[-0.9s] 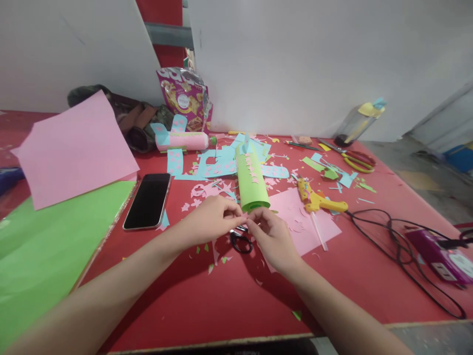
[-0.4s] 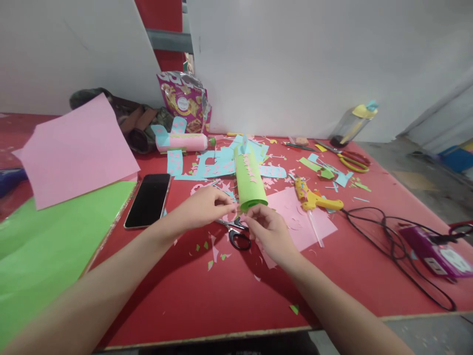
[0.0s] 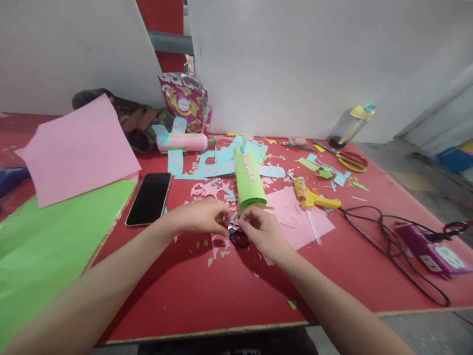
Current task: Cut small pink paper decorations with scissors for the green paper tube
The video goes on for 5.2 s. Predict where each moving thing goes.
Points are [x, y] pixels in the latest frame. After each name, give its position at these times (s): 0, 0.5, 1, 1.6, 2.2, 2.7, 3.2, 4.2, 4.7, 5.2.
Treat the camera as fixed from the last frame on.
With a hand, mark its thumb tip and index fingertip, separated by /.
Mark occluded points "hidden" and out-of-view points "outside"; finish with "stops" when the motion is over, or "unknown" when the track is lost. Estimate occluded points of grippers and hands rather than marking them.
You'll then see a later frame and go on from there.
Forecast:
yellow hot glue gun: [308, 198] [308, 198] [308, 198] [308, 198] [308, 198] [308, 198] [308, 198] [305, 197] [305, 186] [304, 170]
small pink paper decoration: [236, 221] hidden hidden hidden hidden [254, 184] [250, 184] hidden hidden hidden
left hand: [230, 232]/[225, 231] [208, 206]/[205, 213] [200, 207]/[205, 208] [200, 207]/[209, 212] [202, 207]/[208, 214] [204, 201]/[208, 208] [229, 196]/[230, 201] [234, 197]/[237, 201] [235, 200]/[238, 205] [233, 200]/[237, 205]
right hand: [241, 221]/[242, 225] [236, 225]/[236, 228] [225, 241]/[225, 239] [228, 240]/[225, 243] [240, 223]/[234, 232] [258, 185]/[256, 185] [253, 184]/[253, 185] [319, 202]/[311, 194] unknown

